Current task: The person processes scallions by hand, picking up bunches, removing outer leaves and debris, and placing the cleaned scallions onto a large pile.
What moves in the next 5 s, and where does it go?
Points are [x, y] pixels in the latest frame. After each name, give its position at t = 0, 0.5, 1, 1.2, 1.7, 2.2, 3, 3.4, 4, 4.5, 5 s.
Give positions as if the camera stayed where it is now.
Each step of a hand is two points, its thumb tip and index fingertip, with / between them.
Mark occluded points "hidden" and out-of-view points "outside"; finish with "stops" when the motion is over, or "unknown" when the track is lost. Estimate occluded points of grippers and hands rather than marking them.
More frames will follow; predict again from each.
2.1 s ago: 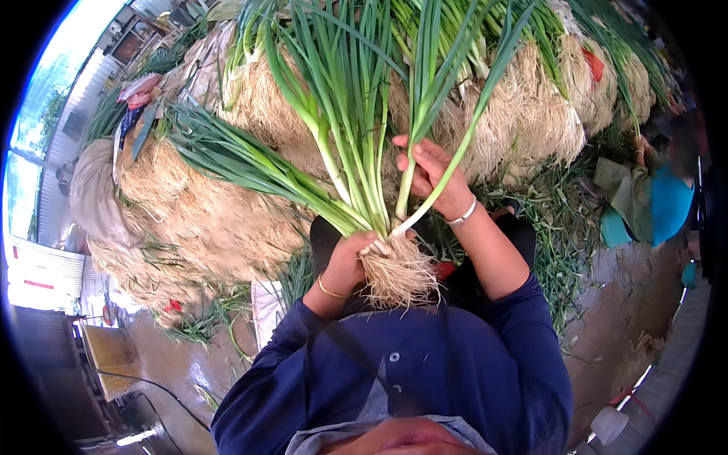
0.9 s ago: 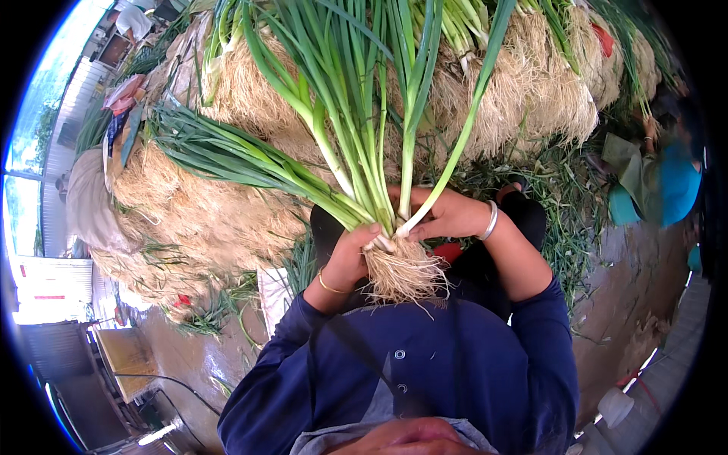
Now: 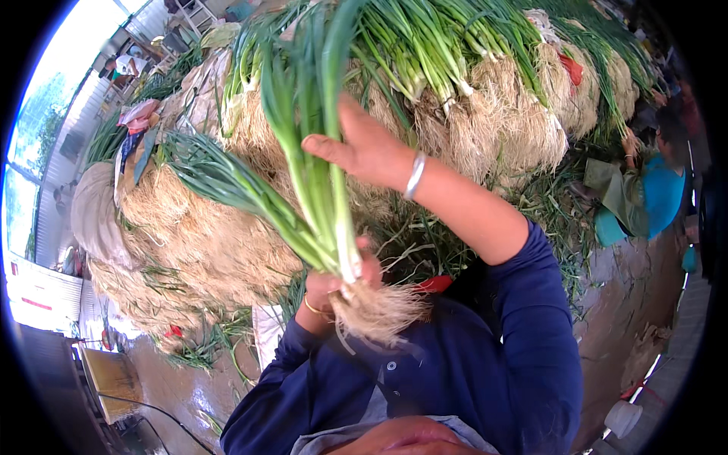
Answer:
large bunch of scallions: [318, 199] [315, 186] [345, 197] [351, 195] [336, 186] [343, 197] [341, 168] [332, 172] [304, 184] [305, 180] [346, 188]
left hand: [335, 287]/[366, 236] [334, 262]/[369, 232] [359, 259]/[384, 231] [354, 260]/[383, 234] [343, 265]/[373, 248] [353, 268]/[384, 246] [356, 256]/[397, 235] [341, 265]/[382, 239] [309, 262]/[350, 226] [318, 258]/[357, 226] [357, 245]/[384, 228]
right hand: [304, 146]/[314, 102] [449, 181]/[457, 166] [406, 204]/[406, 207] [414, 247]/[414, 253] [399, 150]/[389, 152] [435, 264]/[439, 250] [432, 249]/[421, 250] [440, 274]/[445, 262] [427, 113]/[430, 93] [416, 111]/[435, 63] [414, 128]/[411, 136]

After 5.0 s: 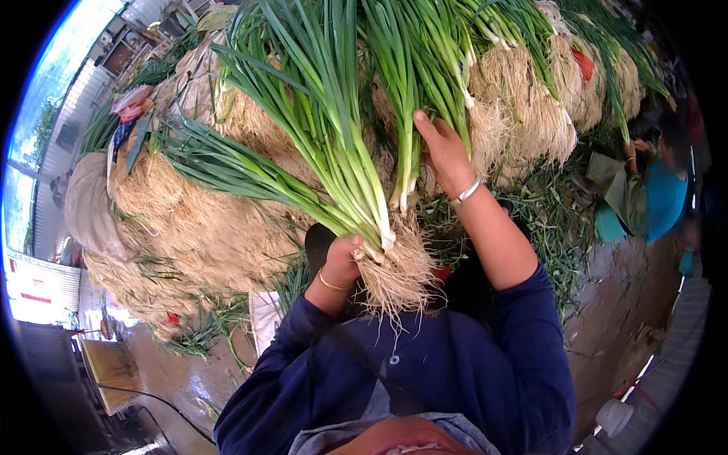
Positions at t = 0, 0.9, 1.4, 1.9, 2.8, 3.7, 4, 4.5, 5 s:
large bunch of scallions: [344, 176] [364, 169] [365, 171] [338, 166] [342, 174] [327, 175] [353, 175] [360, 180] [364, 178]
left hand: [355, 237]/[383, 218] [367, 229]/[386, 216] [362, 227]/[378, 219] [315, 236]/[340, 218] [325, 247]/[365, 222] [313, 249]/[356, 215] [339, 242]/[363, 218] [348, 243]/[367, 220] [353, 241]/[378, 221]
right hand: [418, 114]/[414, 122] [446, 167]/[433, 167] [414, 231]/[426, 228] [411, 209]/[392, 210] [410, 136]/[381, 141] [445, 181]/[462, 171] [404, 203]/[411, 204] [427, 242]/[436, 250] [424, 182]/[432, 177]

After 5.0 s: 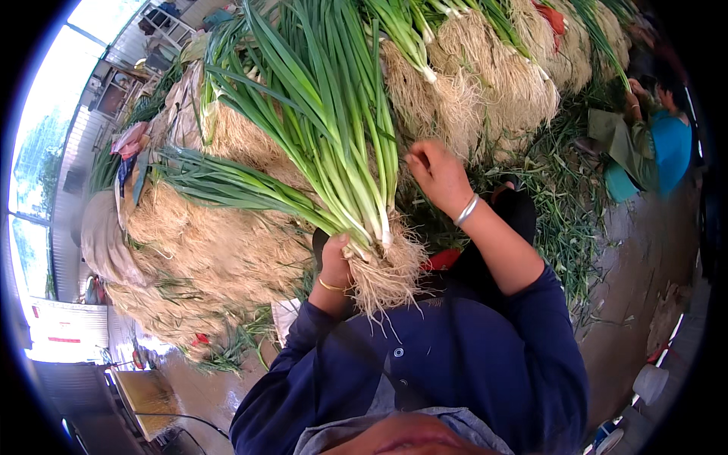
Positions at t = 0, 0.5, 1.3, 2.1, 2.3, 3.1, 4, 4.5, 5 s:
large bunch of scallions: [347, 171] [347, 171] [342, 170] [323, 178] [323, 186] [329, 175] [298, 182] [304, 182] [314, 180]
left hand: [343, 232]/[368, 211] [345, 234]/[366, 210] [333, 235]/[357, 208] [318, 247]/[336, 224] [318, 250]/[340, 228] [314, 249]/[344, 221] [274, 256]/[324, 216] [287, 248]/[320, 218] [297, 245]/[324, 221]
right hand: [409, 166]/[417, 160] [438, 212]/[446, 211] [398, 192]/[387, 179] [370, 189]/[361, 189] [404, 218]/[403, 221] [399, 244]/[405, 236] [397, 217]/[387, 210] [364, 221]/[355, 216] [365, 231]/[362, 232]

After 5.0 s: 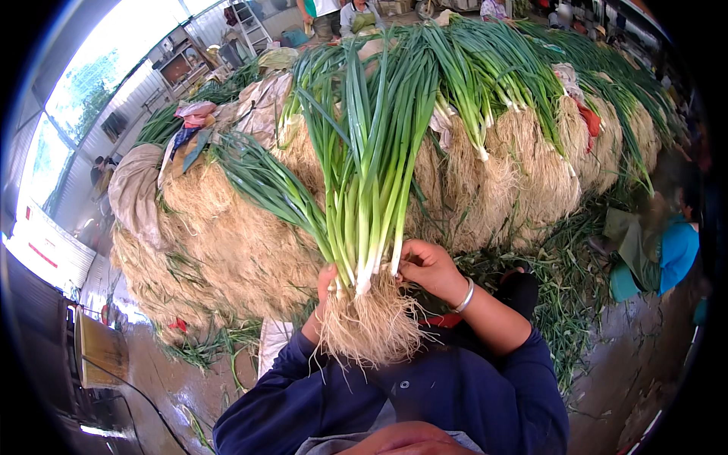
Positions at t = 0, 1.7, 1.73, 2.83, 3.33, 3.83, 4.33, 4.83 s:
large bunch of scallions: [362, 214] [328, 232] [331, 246] [318, 376] [307, 353] hidden hidden hidden
small bunch of scallions: hidden hidden hidden hidden hidden [465, 124] [436, 151] [432, 151]
left hand: [333, 262]/[360, 251] [301, 305]/[311, 284] [296, 309]/[305, 292] [311, 420]/[308, 421] [320, 375]/[311, 371] [327, 286]/[322, 276] [426, 207]/[433, 198] [412, 229]/[415, 214]
right hand: [398, 265]/[396, 265] [397, 155]/[378, 165] [397, 143]/[382, 151] [384, 191]/[381, 195] [458, 227]/[453, 229] [478, 192]/[483, 173] [442, 218]/[446, 208] [425, 230]/[428, 228]

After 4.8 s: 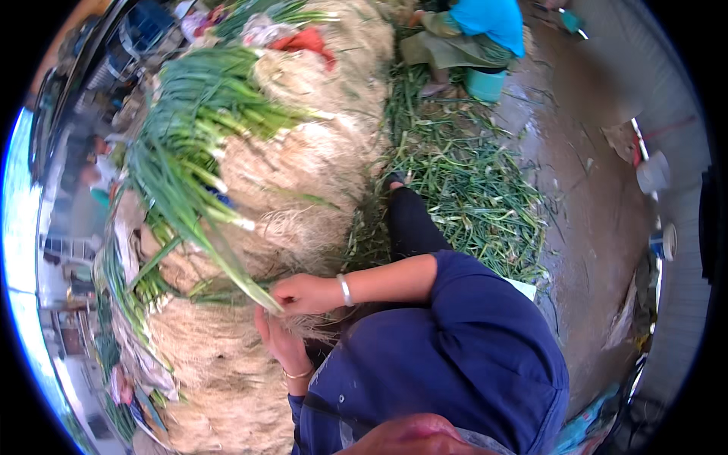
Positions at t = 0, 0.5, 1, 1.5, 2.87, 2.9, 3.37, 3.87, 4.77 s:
small bunch of scallions: [222, 256] [235, 255] [178, 312] [234, 284] [240, 294] [241, 293] [251, 285] stops
left hand: [280, 315]/[270, 303] [282, 310]/[291, 303] [243, 330]/[261, 341] [284, 308]/[291, 292] [283, 322]/[292, 312] [282, 323]/[290, 312] [310, 315]/[303, 316] [297, 311]/[291, 309] [314, 317]/[297, 302]
right hand: [285, 312]/[285, 306] [279, 290]/[279, 292] [287, 243]/[269, 225] [259, 277]/[257, 277] [302, 288]/[302, 285] [314, 289]/[315, 287] [266, 281]/[279, 272] [330, 288]/[343, 281] [289, 330]/[296, 322]

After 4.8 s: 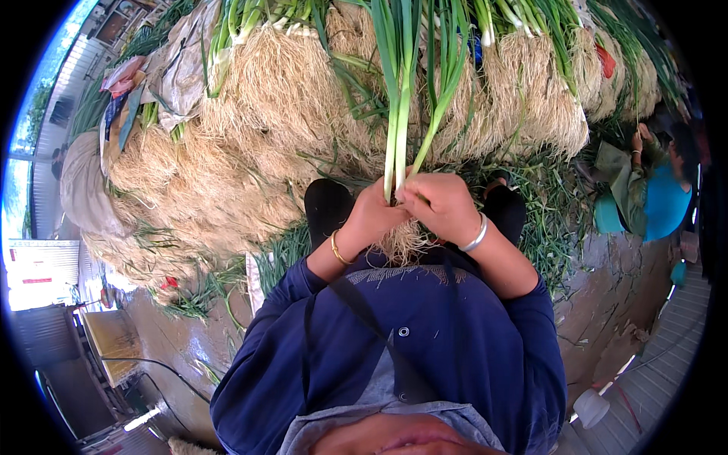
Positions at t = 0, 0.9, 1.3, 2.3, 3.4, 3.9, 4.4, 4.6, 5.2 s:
small bunch of scallions: [403, 119] [331, 89] [353, 88] [378, 100] [375, 101] [378, 98] [377, 105] [383, 106] [383, 107]
left hand: [416, 207]/[413, 179] [376, 145]/[390, 133] [408, 171]/[411, 150] [401, 172]/[407, 168] [401, 180]/[403, 173] [390, 167]/[405, 169] [391, 169]/[402, 171] [398, 170]/[404, 170] [398, 172]/[406, 168]
right hand: [403, 197]/[414, 198] [443, 139]/[445, 130] [414, 117]/[412, 118] [428, 202]/[436, 198] [426, 108]/[430, 111] [434, 119]/[434, 117] [425, 184]/[434, 191] [451, 213]/[454, 209] [431, 174]/[427, 158]

